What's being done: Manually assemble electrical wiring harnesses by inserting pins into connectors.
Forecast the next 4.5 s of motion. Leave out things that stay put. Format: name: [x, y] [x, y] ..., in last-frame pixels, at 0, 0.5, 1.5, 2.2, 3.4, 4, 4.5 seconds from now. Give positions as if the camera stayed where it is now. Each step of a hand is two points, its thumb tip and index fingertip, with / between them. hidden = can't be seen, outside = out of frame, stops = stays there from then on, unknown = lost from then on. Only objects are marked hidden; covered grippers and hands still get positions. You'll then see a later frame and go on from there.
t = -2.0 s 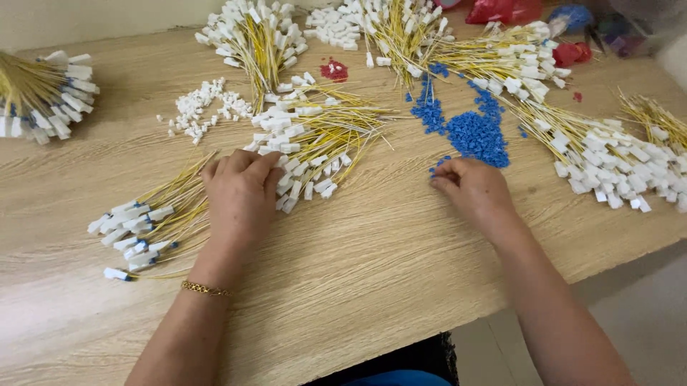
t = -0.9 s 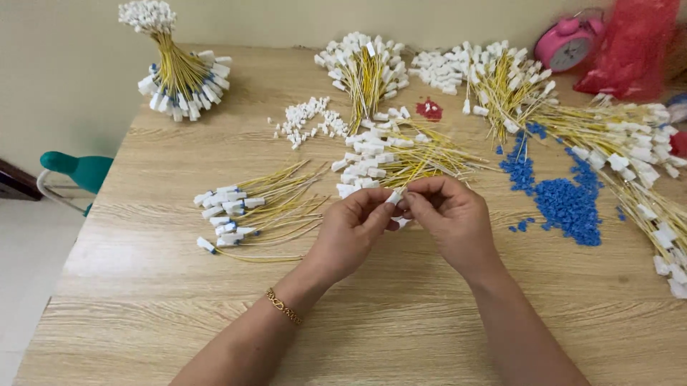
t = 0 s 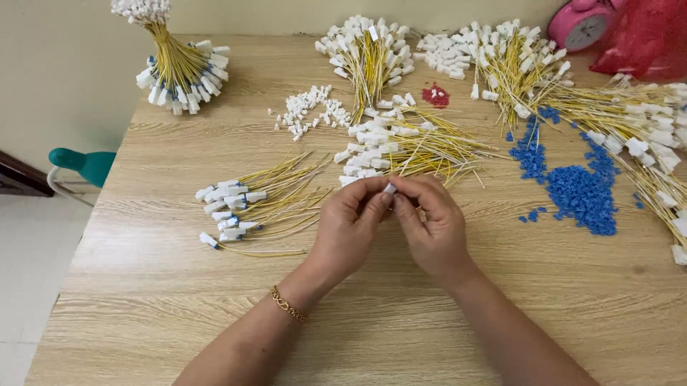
yellow wire lead with white connector: [397, 179] [265, 168] hidden hidden hidden hidden hidden
yellow wire lead with white connector: hidden hidden [441, 217] [404, 206] [405, 208] [361, 187] hidden
left hand: [387, 196]/[396, 185] [243, 168]/[245, 163] [403, 209]/[405, 205] [402, 217]/[408, 209] [401, 217]/[409, 209] [341, 198]/[347, 190] [276, 164]/[275, 143]
right hand: [394, 199]/[390, 179] [522, 192]/[524, 182] [520, 208]/[527, 204] [412, 217]/[411, 209] [408, 221]/[408, 208] [439, 214]/[437, 202] [526, 209]/[532, 204]

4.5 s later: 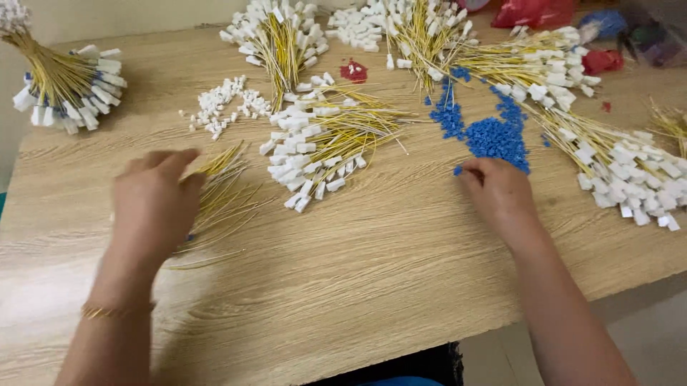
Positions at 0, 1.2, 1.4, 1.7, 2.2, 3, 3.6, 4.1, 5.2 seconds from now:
yellow wire lead with white connector: hidden hidden [291, 139] [283, 145] [363, 174] [359, 184] [341, 187] [194, 187] hidden
small blue plastic clip: [457, 170] [415, 182] [416, 187] [406, 194] [387, 193] [355, 192] [325, 196] [178, 199] hidden
left hand: [201, 175]/[196, 154] [275, 152]/[270, 151] [271, 150]/[264, 145] [274, 160]/[266, 158] [356, 217]/[350, 213] [354, 215]/[359, 202] [317, 206]/[317, 190] [188, 209]/[176, 184] [315, 173]/[311, 158]
right hand: [462, 174]/[467, 168] [424, 186]/[415, 179] [425, 188]/[414, 182] [415, 193]/[408, 189] [364, 209]/[357, 203] [365, 206]/[355, 191] [369, 211]/[357, 191] [460, 177]/[465, 169] [459, 176]/[468, 172]

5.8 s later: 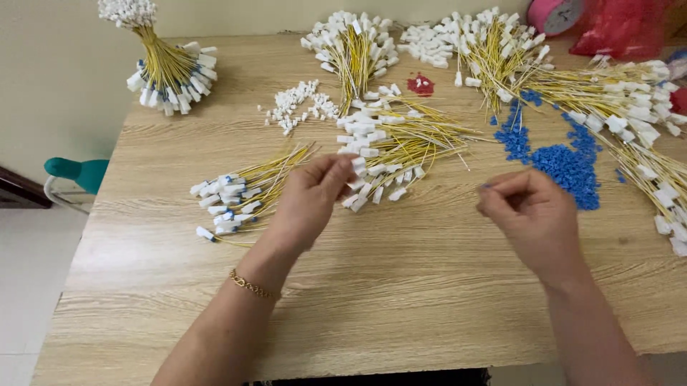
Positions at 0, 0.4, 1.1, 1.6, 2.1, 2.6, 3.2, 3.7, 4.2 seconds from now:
yellow wire lead with white connector: [370, 160] [397, 183] [414, 184] [408, 188] [393, 194] [247, 163] hidden hidden hidden
yellow wire lead with white connector: hidden hidden hidden hidden hidden hidden hidden [400, 188] [411, 198]
small blue plastic clip: [483, 188] hidden hidden [393, 202] [387, 197] [226, 168] hidden hidden hidden
left hand: [348, 164]/[359, 162] [372, 201]/[386, 194] [390, 218]/[399, 206] [390, 217]/[397, 198] [386, 206]/[395, 192] [217, 175]/[220, 164] [378, 198]/[368, 185] [395, 196]/[384, 194] [400, 225]/[408, 214]
right hand: [486, 195]/[494, 193] [403, 209]/[403, 200] [405, 207]/[404, 202] [398, 215]/[394, 203] [393, 216]/[387, 194] [507, 185]/[512, 182] [478, 184]/[468, 177] [434, 195]/[426, 188] [410, 217]/[405, 210]

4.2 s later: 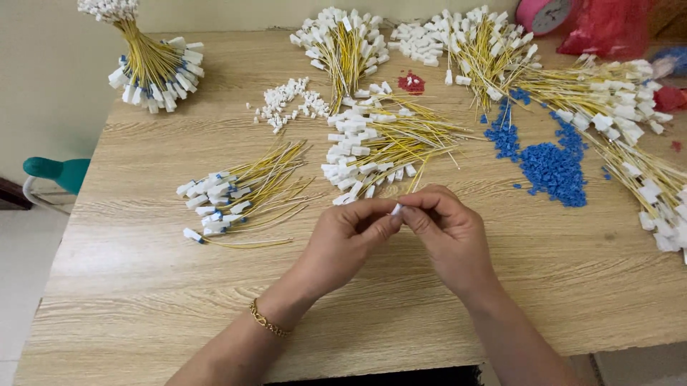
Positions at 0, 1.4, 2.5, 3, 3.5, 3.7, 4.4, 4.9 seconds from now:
yellow wire lead with white connector: [408, 193] [242, 174] hidden hidden hidden hidden hidden hidden
yellow wire lead with white connector: hidden hidden [361, 121] [414, 187] [408, 194] [405, 196] [259, 171] hidden
small blue plastic clip: hidden hidden hidden hidden [404, 200] [367, 195] [241, 180] hidden
left hand: [396, 221]/[405, 210] [220, 194]/[221, 184] [358, 144]/[355, 137] [395, 209]/[397, 192] [397, 218]/[402, 199] [396, 218]/[400, 199] [238, 194]/[241, 175] [302, 164]/[295, 143]
right hand: [407, 213]/[401, 206] [519, 186]/[528, 186] [451, 182]/[449, 175] [420, 200]/[413, 191] [407, 212]/[402, 195] [405, 216]/[402, 196] [500, 165]/[506, 156] [492, 160]/[497, 159]

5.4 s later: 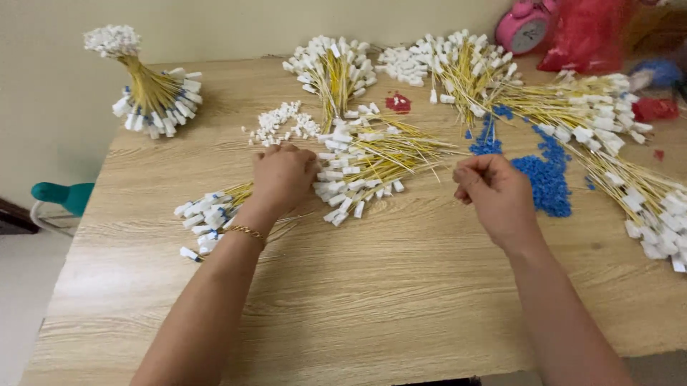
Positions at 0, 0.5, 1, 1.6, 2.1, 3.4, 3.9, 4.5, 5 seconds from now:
yellow wire lead with white connector: hidden [318, 155] [390, 173] [399, 177] [399, 179] hidden hidden hidden hidden
small blue plastic clip: hidden [415, 192] [395, 203] [382, 211] [376, 209] hidden hidden hidden hidden
small blue plastic clip: hidden hidden hidden hidden hidden hidden [506, 200] [448, 207] [383, 214]
left hand: [315, 165]/[312, 163] [308, 162]/[305, 154] [377, 219]/[382, 213] [383, 229]/[388, 212] [379, 221]/[383, 208] [351, 193]/[347, 183] [350, 173]/[344, 175] [364, 221]/[372, 220] [375, 227]/[379, 218]
right hand: [461, 170]/[461, 170] [425, 190]/[415, 187] [408, 207]/[400, 199] [392, 216]/[386, 211] [385, 222]/[379, 210] [514, 206]/[529, 208] [507, 206]/[518, 200] [499, 199]/[504, 196] [389, 217]/[383, 212]

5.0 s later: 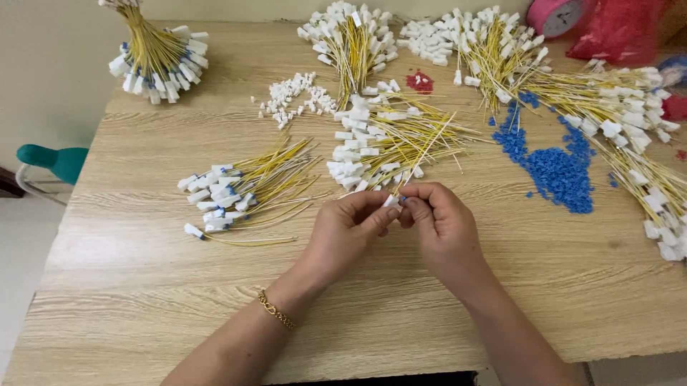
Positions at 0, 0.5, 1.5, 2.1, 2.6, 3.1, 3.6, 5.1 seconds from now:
yellow wire lead with white connector: [416, 164] [419, 174] [253, 163] hidden hidden hidden hidden hidden
yellow wire lead with white connector: hidden hidden hidden hidden hidden [403, 196] [396, 181] [252, 166]
small blue plastic clip: [403, 198] [401, 202] [233, 170] hidden hidden hidden hidden hidden
left hand: [394, 211]/[396, 202] [400, 218]/[404, 209] [230, 175]/[226, 170] [386, 174]/[386, 167] [386, 178]/[382, 173] [369, 210]/[380, 202] [380, 212]/[390, 198] [220, 184]/[220, 172]
right hand: [408, 202]/[402, 196] [406, 204]/[400, 199] [527, 194]/[537, 183] [524, 198]/[530, 192] [532, 200]/[534, 184] [505, 200]/[511, 199] [391, 203]/[390, 196] [554, 203]/[552, 193]

